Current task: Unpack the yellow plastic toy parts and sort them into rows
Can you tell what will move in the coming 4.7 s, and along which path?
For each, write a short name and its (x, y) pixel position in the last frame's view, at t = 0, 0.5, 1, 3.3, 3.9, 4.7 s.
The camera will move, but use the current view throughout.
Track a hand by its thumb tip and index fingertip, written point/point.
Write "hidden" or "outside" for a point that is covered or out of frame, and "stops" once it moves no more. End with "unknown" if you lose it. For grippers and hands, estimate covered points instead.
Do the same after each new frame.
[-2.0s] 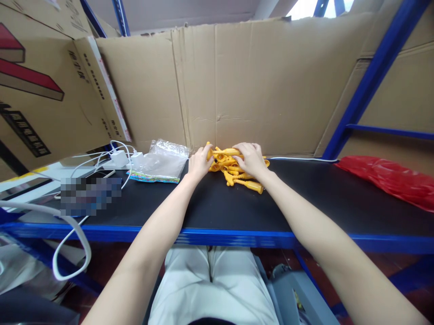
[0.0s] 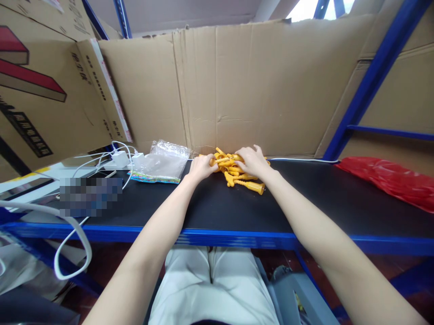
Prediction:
yellow corkscrew sheath: (237, 158) (284, 151) (282, 162) (273, 157) stops
yellow T-handle corkscrew: (217, 161) (211, 157) (201, 155) (190, 159) stops
left hand: (216, 165)/(215, 159) (208, 162)/(207, 158) (202, 161)/(204, 158) (194, 165)/(196, 161) (195, 164)/(196, 161) (191, 143)/(190, 137)
right hand: (237, 160)/(235, 157) (278, 152)/(283, 149) (282, 169)/(281, 167) (273, 167)/(271, 162) (271, 160)/(268, 160) (267, 155)/(270, 155)

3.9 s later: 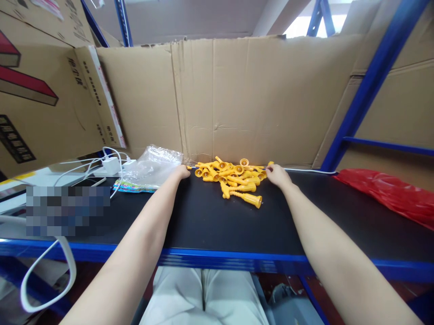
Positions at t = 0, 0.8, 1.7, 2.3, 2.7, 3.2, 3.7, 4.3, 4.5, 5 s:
yellow corkscrew sheath: hidden hidden (219, 161) (223, 165) (224, 165) (223, 166) (237, 157) (287, 171) stops
yellow T-handle corkscrew: hidden hidden (201, 160) (207, 163) (207, 163) (204, 165) (199, 163) (196, 163) (196, 163) (192, 161)
left hand: (191, 172)/(191, 169) (187, 151)/(186, 144) (203, 166)/(204, 156) (206, 168)/(208, 158) (206, 169)/(207, 160) (204, 169)/(205, 163) (199, 167)/(199, 162) (195, 167)/(197, 163) (194, 167)/(196, 162) (191, 166)/(194, 161)
right hand: (268, 170)/(266, 170) (265, 165)/(267, 165) (217, 163)/(221, 160) (225, 168)/(221, 163) (226, 169)/(222, 164) (222, 169)/(221, 164) (235, 158)/(236, 155) (283, 174)/(288, 175) (282, 177)/(286, 176) (279, 176)/(278, 175)

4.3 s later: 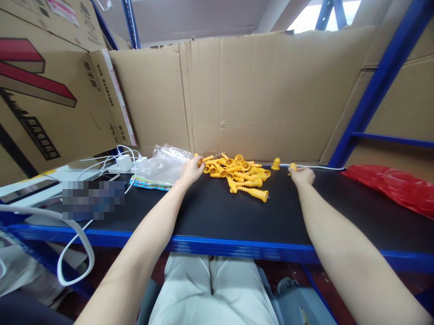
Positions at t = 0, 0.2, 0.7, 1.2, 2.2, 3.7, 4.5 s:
yellow corkscrew sheath: (293, 167) (292, 168) (290, 166) (285, 164) stops
yellow T-handle corkscrew: (203, 160) (203, 159) (199, 158) (192, 154) (188, 159) (193, 164) (192, 165)
left hand: (202, 164)/(203, 159) (201, 164)/(203, 159) (198, 162)/(201, 158) (198, 159)/(197, 154) (192, 158)/(189, 155) (194, 171)/(196, 165) (186, 169)/(187, 165)
right hand: (289, 170)/(294, 171) (288, 174)/(292, 172) (285, 172)/(284, 172) (280, 170)/(281, 167) (279, 171)/(279, 167) (279, 172)/(279, 169) (259, 170)/(264, 174)

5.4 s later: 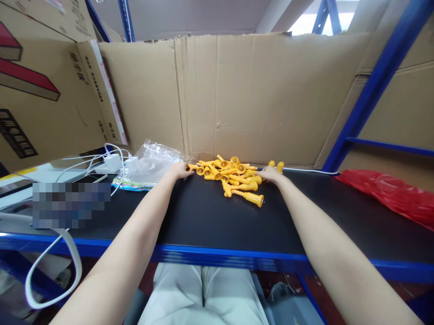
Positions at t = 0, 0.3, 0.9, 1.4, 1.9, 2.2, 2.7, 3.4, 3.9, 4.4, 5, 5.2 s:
yellow corkscrew sheath: hidden hidden hidden hidden (221, 163) (220, 165) (220, 165) (223, 162) (224, 160) (222, 164) (242, 149) (257, 149)
yellow T-handle corkscrew: hidden hidden hidden (257, 155) (205, 160) (208, 163) (208, 164) (208, 161) (211, 163) (209, 165) (205, 164) (201, 162)
left hand: (193, 172)/(188, 170) (191, 170)/(188, 170) (190, 169)/(188, 164) (197, 155)/(197, 149) (204, 164)/(207, 148) (204, 167)/(206, 155) (206, 169)/(207, 159) (206, 164)/(205, 144) (210, 167)/(207, 154) (207, 169)/(207, 162) (201, 168)/(202, 165) (195, 167)/(197, 164)
right hand: (254, 174)/(259, 178) (254, 173)/(258, 178) (255, 173)/(259, 177) (263, 160)/(267, 160) (221, 166)/(216, 160) (219, 168)/(218, 165) (222, 169)/(221, 167) (221, 165)/(222, 162) (230, 160)/(222, 158) (225, 166)/(223, 164) (244, 154)/(242, 149) (255, 153)/(258, 149)

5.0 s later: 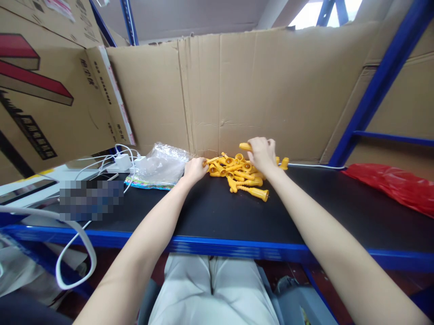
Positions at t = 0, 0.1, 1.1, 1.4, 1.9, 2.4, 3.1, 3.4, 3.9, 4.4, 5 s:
yellow corkscrew sheath: (246, 146) (262, 145) (267, 159) stops
yellow T-handle corkscrew: (210, 162) (206, 160) (193, 159) (191, 157) (188, 153) (192, 157) (197, 162) (196, 162) (196, 162) (196, 162) hidden
left hand: (207, 165)/(207, 162) (201, 165)/(202, 162) (193, 163)/(195, 160) (195, 164)/(197, 159) (196, 160)/(194, 150) unknown
right hand: (249, 151)/(246, 146) (260, 149)/(263, 146) unknown

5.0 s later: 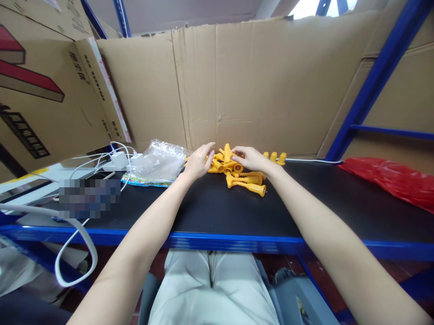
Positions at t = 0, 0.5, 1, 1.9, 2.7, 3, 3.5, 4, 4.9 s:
yellow corkscrew sheath: (228, 153) (227, 158) (229, 158) (275, 143) (292, 161) stops
yellow T-handle corkscrew: hidden (215, 156) (217, 158) (207, 153) (189, 154) (187, 152) (185, 154) (189, 154) (192, 158)
left hand: (212, 154)/(215, 145) (218, 164)/(218, 153) (218, 163)/(216, 156) (205, 159)/(203, 156) (193, 156)/(194, 155) (191, 155)/(192, 152) (193, 160)/(187, 151) (195, 158)/(194, 153) (197, 167)/(196, 161)
right hand: (233, 157)/(230, 156) (230, 159)/(228, 157) (231, 159)/(229, 156) (270, 144)/(273, 141) (290, 169)/(287, 167) (286, 170)/(285, 167) (285, 169)/(285, 167) (285, 170)/(285, 169) (249, 161)/(248, 165)

